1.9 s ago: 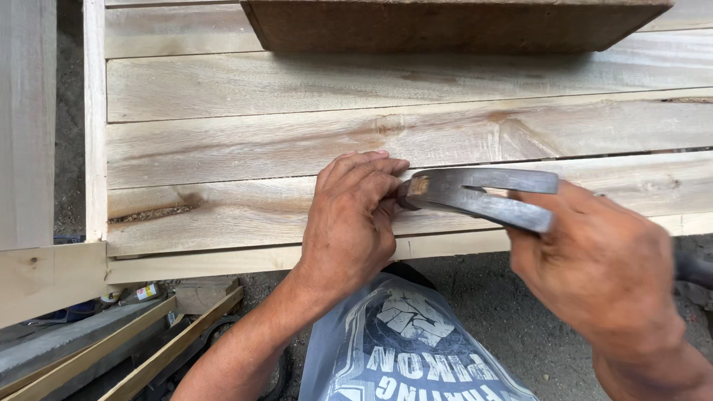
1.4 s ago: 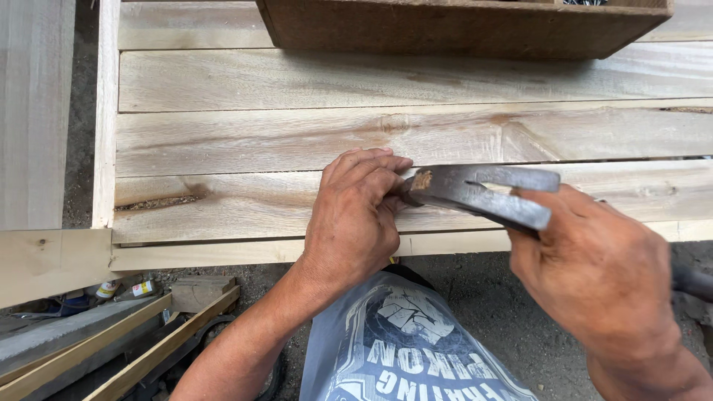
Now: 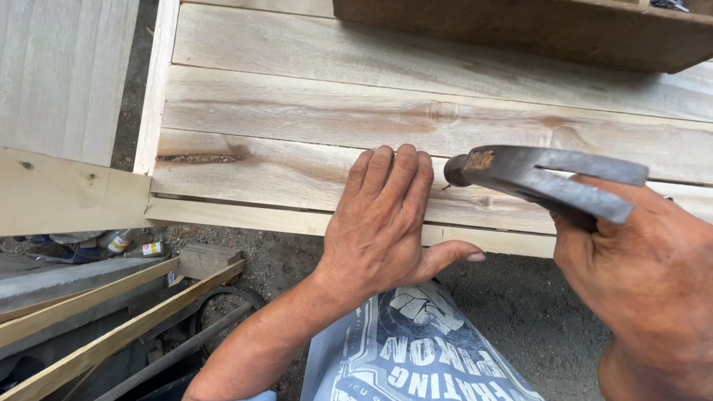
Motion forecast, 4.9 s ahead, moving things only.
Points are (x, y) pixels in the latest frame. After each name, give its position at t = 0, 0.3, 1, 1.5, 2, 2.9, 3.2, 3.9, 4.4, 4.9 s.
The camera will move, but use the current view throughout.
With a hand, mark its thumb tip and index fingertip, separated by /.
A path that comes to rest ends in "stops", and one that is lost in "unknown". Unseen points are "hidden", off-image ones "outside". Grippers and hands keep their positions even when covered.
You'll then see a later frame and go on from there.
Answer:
claw hammer with black handle: (551, 189) (557, 154) (596, 116) (604, 128) (599, 130) (584, 111) (584, 112) (502, 122) (244, 142) (252, 130)
left hand: (479, 263)/(417, 162) (449, 118)/(450, 82) outside outside outside outside outside (337, 85)/(346, 78) (209, 182)/(176, 172) (182, 169)/(173, 162)
right hand: (551, 199)/(558, 179) (564, 166)/(576, 171) (602, 128)/(613, 127) (621, 133)/(642, 131) (617, 129)/(632, 132) (603, 126)/(612, 122) (597, 129)/(611, 127) (498, 134)/(502, 142) (248, 175)/(273, 178) (254, 170)/(271, 148)

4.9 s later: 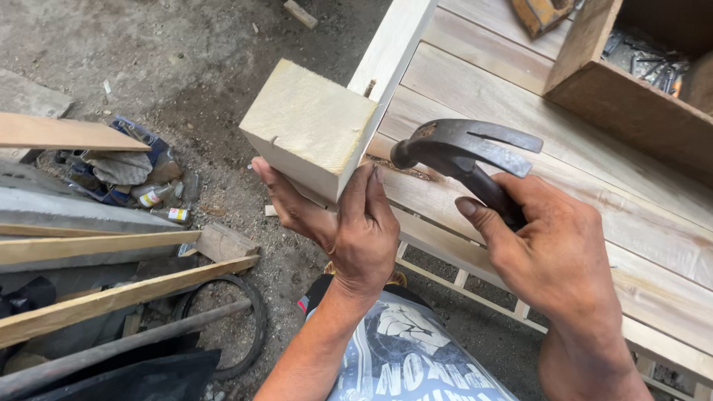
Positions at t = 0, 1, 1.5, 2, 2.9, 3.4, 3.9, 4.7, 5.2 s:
claw hammer with black handle: (474, 173) (457, 179) (452, 184) (473, 187) (502, 179) (579, 205) (692, 230) (659, 245) outside
small steel nail: (375, 166) hidden hidden hidden (373, 174) (434, 180) (518, 188) stops
left hand: (376, 179)/(370, 170) (377, 176)/(369, 170) (381, 179)/(373, 172) (379, 180)/(370, 171) (384, 183)/(373, 174) (508, 238)/(491, 199) (575, 255)/(554, 209) (658, 261)/(679, 199) outside
right hand: (465, 207)/(477, 192) (450, 208)/(456, 191) (453, 208)/(461, 202) (467, 200)/(471, 179) (497, 199)/(504, 197) (571, 221)/(581, 223) (674, 242)/(703, 242) (665, 277)/(680, 239) outside

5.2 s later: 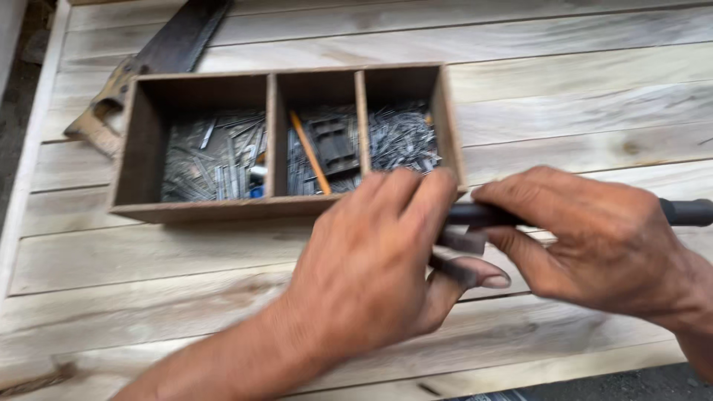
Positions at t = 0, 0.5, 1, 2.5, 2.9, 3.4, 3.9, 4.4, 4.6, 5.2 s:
claw hammer with black handle: (474, 215) (582, 80) (530, 50) (325, 345) outside (303, 282) (300, 268) (347, 234) (436, 183) (465, 168)
reddish-brown wooden wedge: hidden outside outside outside outside outside outside (46, 363) (47, 388) (57, 360)
long pale wooden plank with a dark knot: (446, 340) (446, 340) (446, 340) (446, 340) (446, 340) (446, 340) (446, 340) (446, 340) (446, 340) (280, 361)
left hand: (464, 272)/(437, 202) outside/(526, 9) (471, 1)/outside outside/(246, 358) outside outside/(149, 372) outside/(144, 350) (201, 331)/(186, 270) (203, 346)/(184, 290) (192, 324)/(187, 279)
right hand: (494, 233)/(488, 192) (578, 105)/(597, 62) (539, 71)/(546, 34) (333, 346)/(329, 325) outside/(281, 390) (313, 322)/(319, 293) (302, 316)/(314, 284) (344, 281)/(363, 244) (429, 251)/(429, 246) (459, 228)/(472, 241)

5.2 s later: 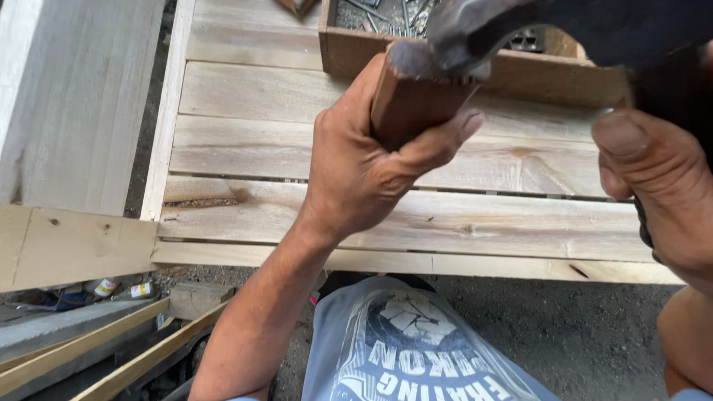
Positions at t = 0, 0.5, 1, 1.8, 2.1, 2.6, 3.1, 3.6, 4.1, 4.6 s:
claw hammer with black handle: (657, 72) (483, 154) (474, 167) (481, 125) (534, 206) (536, 237) (626, 220) (520, 219) (522, 228) (500, 227)
reddish-brown wooden wedge: (421, 98) (396, 142) (395, 151) (371, 140) (381, 119) (395, 128) (393, 129) (393, 131) (387, 139) (394, 150)
long pale wooden plank with a dark knot: (457, 223) (443, 222) (448, 228) (449, 224) (449, 229) (414, 225) stops
left hand: (467, 130)/(448, 93) (445, 168)/(432, 151) (445, 173)/(425, 156) (437, 155)/(412, 154) (435, 136)/(416, 145) (454, 150)/(434, 130) (449, 148)/(429, 140) (446, 154)/(426, 149) (449, 154)/(430, 145) (454, 169)/(428, 150)
right hand: (626, 138)/(627, 158) (436, 160)/(439, 169) (438, 174)/(425, 151) (488, 163)/(499, 133) (535, 222)/(539, 204) (548, 251)/(535, 218) (596, 230)/(573, 195) (525, 243)/(510, 211) (533, 233)/(517, 204) (519, 241)/(503, 206)

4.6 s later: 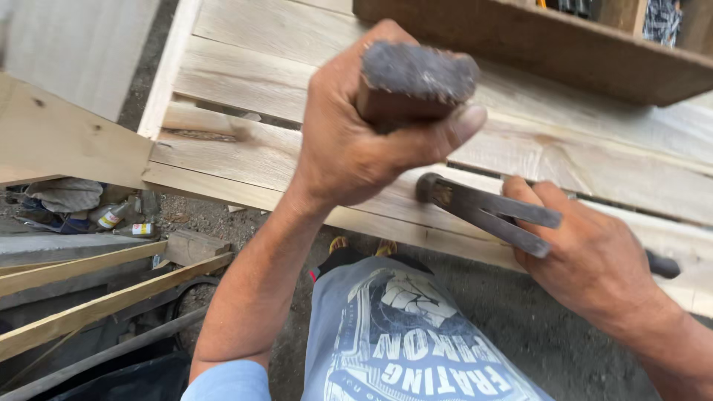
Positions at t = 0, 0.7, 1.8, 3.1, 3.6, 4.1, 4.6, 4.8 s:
claw hammer with black handle: (507, 217) (506, 218) (305, 123) (345, 38) (246, 110) (262, 105) (358, 129) (414, 184)
reddish-brown wooden wedge: (410, 95) (230, 100) (18, 288) (75, 270) (79, 266) (49, 260) (152, 217) (275, 223)
left hand: (472, 125)/(447, 101) outside/(245, 48) outside/(40, 286) (77, 271)/(110, 253) (70, 273)/(112, 254) (64, 264)/(83, 243) (213, 272)/(208, 179) (302, 228)/(329, 186)
right hand: (524, 236)/(515, 196) (507, 227)/(512, 206) (323, 167)/(317, 141) (327, 22)/(316, 38) (280, 122)/(280, 100) (300, 116)/(304, 115) (363, 168)/(366, 143) (399, 209)/(407, 178)

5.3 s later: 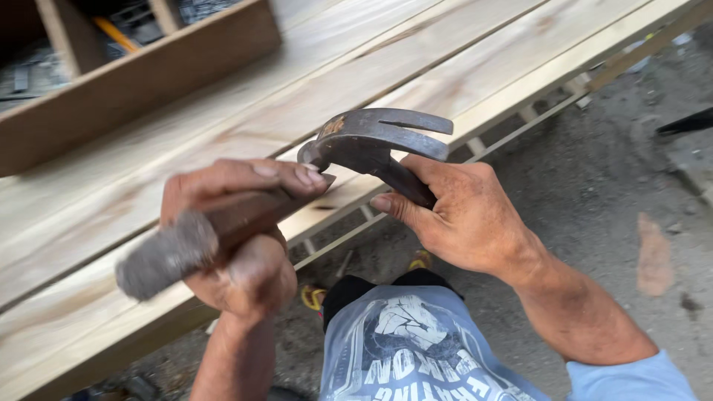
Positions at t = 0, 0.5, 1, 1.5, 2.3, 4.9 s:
claw hammer with black handle: (390, 167) (617, 83) (645, 12) outside (376, 83) (315, 43)
reddish-brown wooden wedge: (228, 228) outside outside outside (357, 115) (217, 172)
left hand: (256, 272)/(257, 181) outside outside outside (411, 138)/(395, 102) unknown
right hand: (377, 204)/(390, 183) (581, 111)/(595, 110) (624, 49)/(628, 33) outside (416, 121)/(385, 116) (312, 78)/(312, 50)

